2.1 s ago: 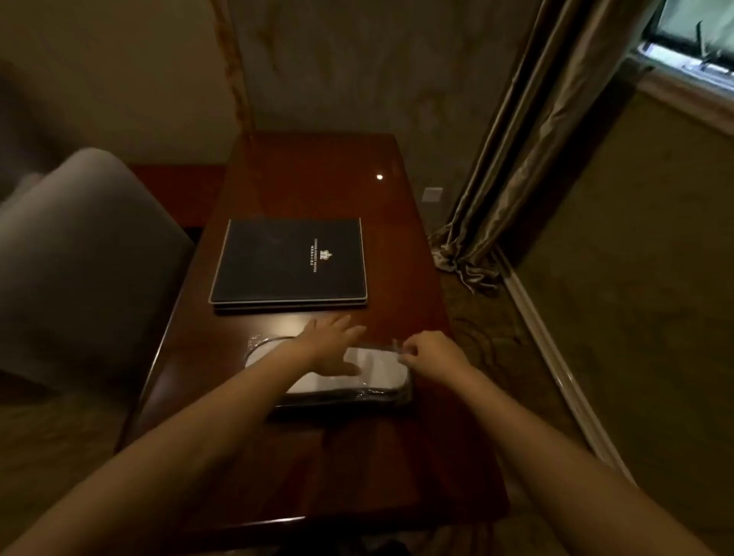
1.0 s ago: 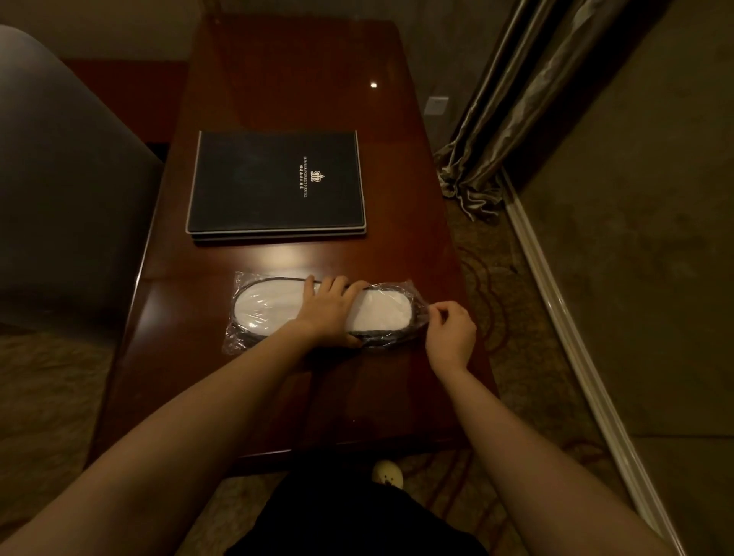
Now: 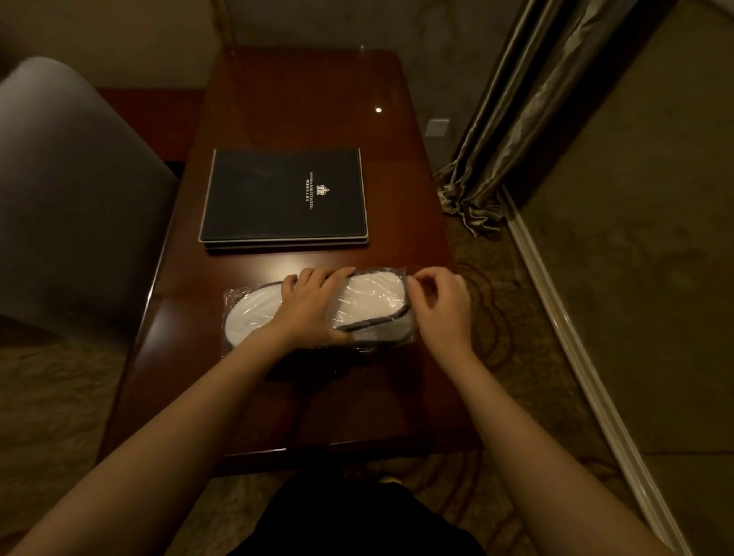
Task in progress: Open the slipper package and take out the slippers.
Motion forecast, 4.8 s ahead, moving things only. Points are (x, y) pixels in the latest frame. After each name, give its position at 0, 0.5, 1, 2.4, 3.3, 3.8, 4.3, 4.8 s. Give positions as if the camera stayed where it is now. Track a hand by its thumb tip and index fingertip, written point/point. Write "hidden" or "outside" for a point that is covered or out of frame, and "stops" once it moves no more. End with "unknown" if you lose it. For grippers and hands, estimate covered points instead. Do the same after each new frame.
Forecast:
white slipper with dark trim: (318, 307) (296, 302) (285, 301) (332, 253) (356, 193) (352, 204) (336, 226) (338, 228)
stacked pair of white slippers: (378, 332) (378, 332) (378, 332) (378, 332) (378, 332) (378, 332) (378, 332) (326, 291)
clear plastic wrapper: (318, 308) (306, 298) (294, 295) (255, 279) (256, 232) (300, 232) (286, 236) (286, 236)
clear plastic wrapper: (378, 336) (378, 336) (378, 336) (378, 336) (378, 336) (378, 336) (378, 336) (324, 294)
left hand: (355, 336)/(350, 265) (339, 324)/(323, 253) (329, 324)/(317, 242) (257, 251)/(264, 240) (270, 208)/(268, 208) (303, 215)/(311, 201) (324, 252)/(330, 234) (359, 353)/(365, 287)
right hand: (408, 279)/(414, 277) (394, 287)/(399, 296) (373, 249)/(361, 260) (387, 217)/(375, 204) (397, 219)/(392, 213) (387, 229)/(386, 225) (370, 236)/(377, 228) (409, 283)/(409, 276)

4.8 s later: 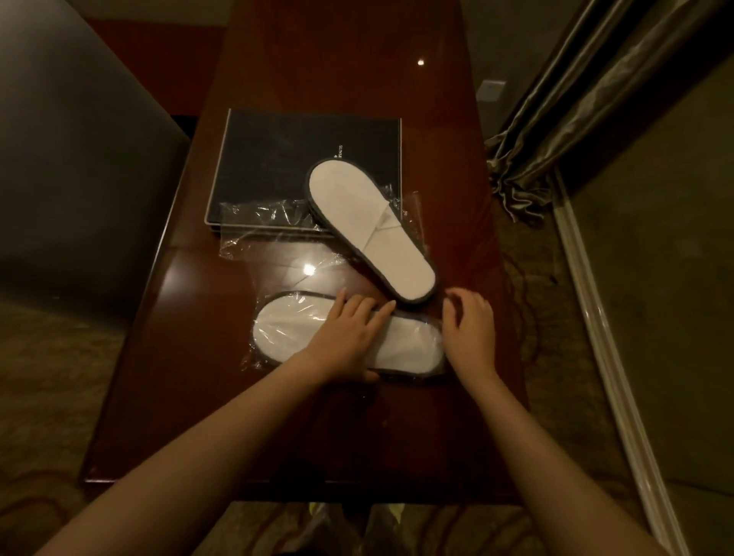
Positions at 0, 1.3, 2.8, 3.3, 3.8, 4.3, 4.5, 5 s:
stacked pair of white slippers: (347, 336) (330, 372) (337, 348) (357, 335) (384, 317) (413, 306) (417, 286) (443, 212)
clear plastic wrapper: (345, 337) (331, 383) (322, 374) (300, 361) (275, 337) (235, 320) (224, 332) (272, 345)
left hand: (379, 376)/(392, 297) (380, 401)/(348, 299) (333, 305)/(338, 285) (311, 305)/(320, 278) (302, 274)/(312, 256) (287, 255)/(284, 248) (268, 275)/(276, 275) (310, 260)/(316, 259)
right hand: (447, 299)/(447, 289) (427, 331)/(433, 299) (434, 285)/(426, 279) (407, 300)/(394, 284) (399, 290)/(394, 273) (437, 278)/(434, 262) (458, 268)/(453, 255) (480, 217)/(481, 213)

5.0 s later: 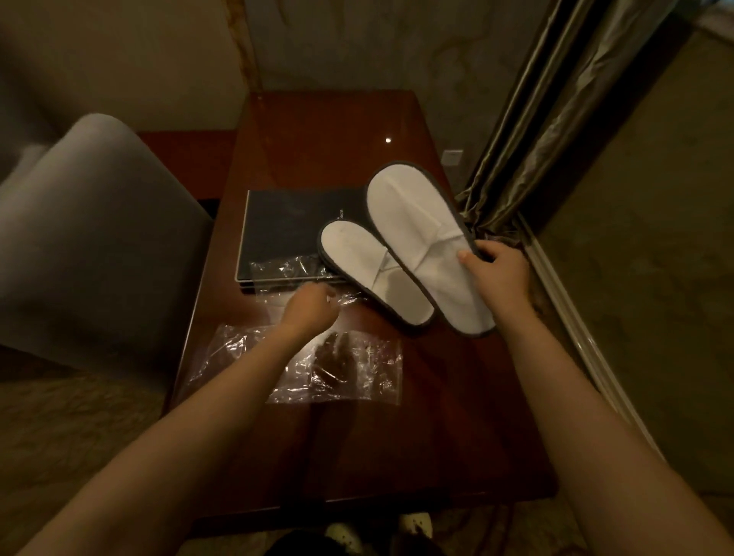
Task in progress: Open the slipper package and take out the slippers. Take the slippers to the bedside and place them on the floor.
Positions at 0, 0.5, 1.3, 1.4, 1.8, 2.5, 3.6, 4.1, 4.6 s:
white slipper with dark trim: (375, 272) (378, 273) (280, 256) (223, 274) outside outside outside outside outside
stacked pair of white slippers: (434, 248) (426, 245) (338, 198) (291, 212) (16, 342) outside outside outside outside
left hand: (331, 299)/(335, 299) (379, 284)/(365, 290) (267, 267)/(250, 268) (205, 287)/(193, 288) outside outside outside outside outside
right hand: (461, 248)/(462, 246) (448, 245)/(450, 247) (366, 209)/(364, 207) (320, 220)/(318, 219) (28, 362)/(43, 354) outside outside outside outside

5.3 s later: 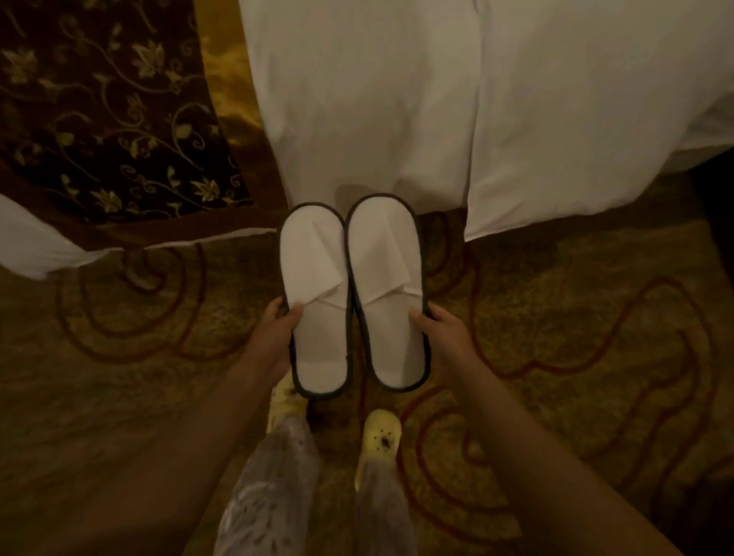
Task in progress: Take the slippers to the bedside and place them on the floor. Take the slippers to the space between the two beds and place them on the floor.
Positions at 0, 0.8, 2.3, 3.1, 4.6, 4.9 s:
white slipper with dark trim: (318, 298) (303, 310) (35, 283) hidden outside outside
stacked pair of white slippers: (389, 290) (348, 296) (219, 314) hidden hidden hidden
left hand: (301, 303)/(295, 293) (293, 312)/(290, 308) (25, 293)/(11, 236) unknown
right hand: (411, 310)/(408, 303) (360, 305)/(361, 301) (73, 234)/(60, 222) unknown

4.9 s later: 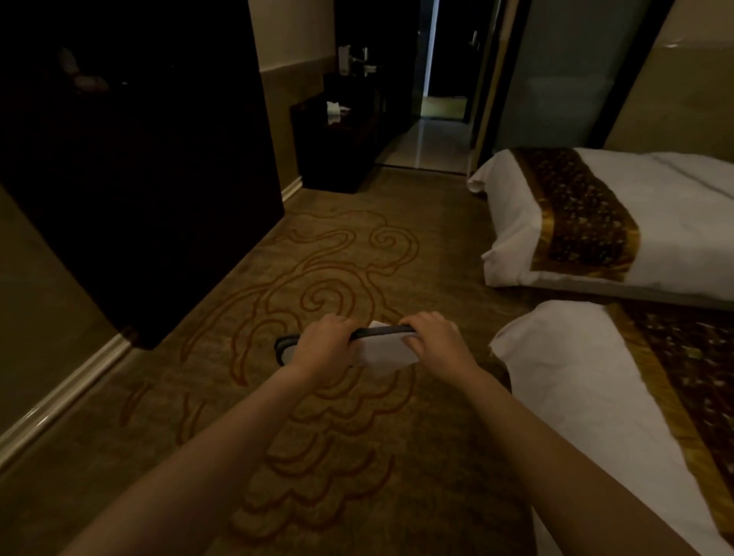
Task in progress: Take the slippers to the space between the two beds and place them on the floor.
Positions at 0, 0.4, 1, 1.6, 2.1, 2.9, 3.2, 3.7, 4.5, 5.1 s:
white slipper with dark trim: (365, 350) (400, 250) (476, 204) (536, 179) (590, 181) (691, 198) (701, 228) (657, 314) (657, 344) (658, 332)
left hand: (361, 334)/(357, 330) (400, 241)/(402, 238) (476, 198)/(481, 199) (538, 174)/(539, 176) (593, 176)/(593, 179) (696, 195)/(706, 197) (713, 226)/(711, 231) (657, 307)/(657, 308) (630, 324)/(629, 323) (637, 325)/(634, 327)
right hand: (405, 332)/(398, 322) (430, 247)/(426, 244) (498, 206)/(498, 205) (555, 180)/(557, 181) (607, 186)/(610, 186) (712, 201)/(713, 202) (722, 230)/(724, 229) (669, 312)/(677, 320) (671, 340)/(677, 341) (629, 334)/(638, 331)

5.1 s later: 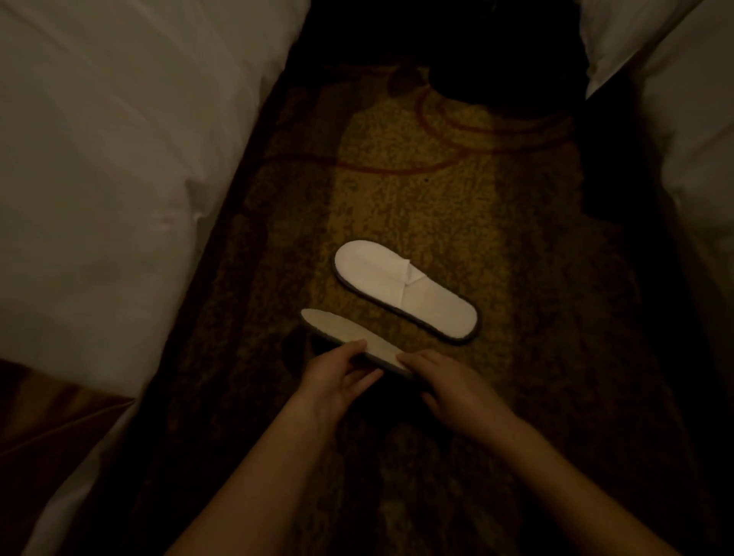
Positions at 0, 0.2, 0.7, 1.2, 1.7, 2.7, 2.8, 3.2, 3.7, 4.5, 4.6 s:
white slipper with dark trim: (406, 290) (406, 290) (406, 290) (407, 291) (415, 278) (416, 271) stops
white slipper with dark trim: (378, 352) (394, 368) (394, 373) (401, 384) (410, 386) (410, 385) (412, 387) (411, 390) (412, 390) hidden hidden
left hand: (369, 343)/(365, 344) (336, 312)/(330, 323) (342, 357)/(318, 325) (350, 362)/(329, 332) (353, 337)/(326, 313) (365, 361)/(343, 328) stops
right hand: (411, 392)/(392, 348) (428, 373)/(419, 366) (430, 372)/(438, 337) (435, 336)/(470, 292) (452, 313)/(472, 267) (467, 350)/(473, 348) (469, 352)/(473, 351) (469, 361)/(469, 359) (476, 355)/(481, 346) unknown

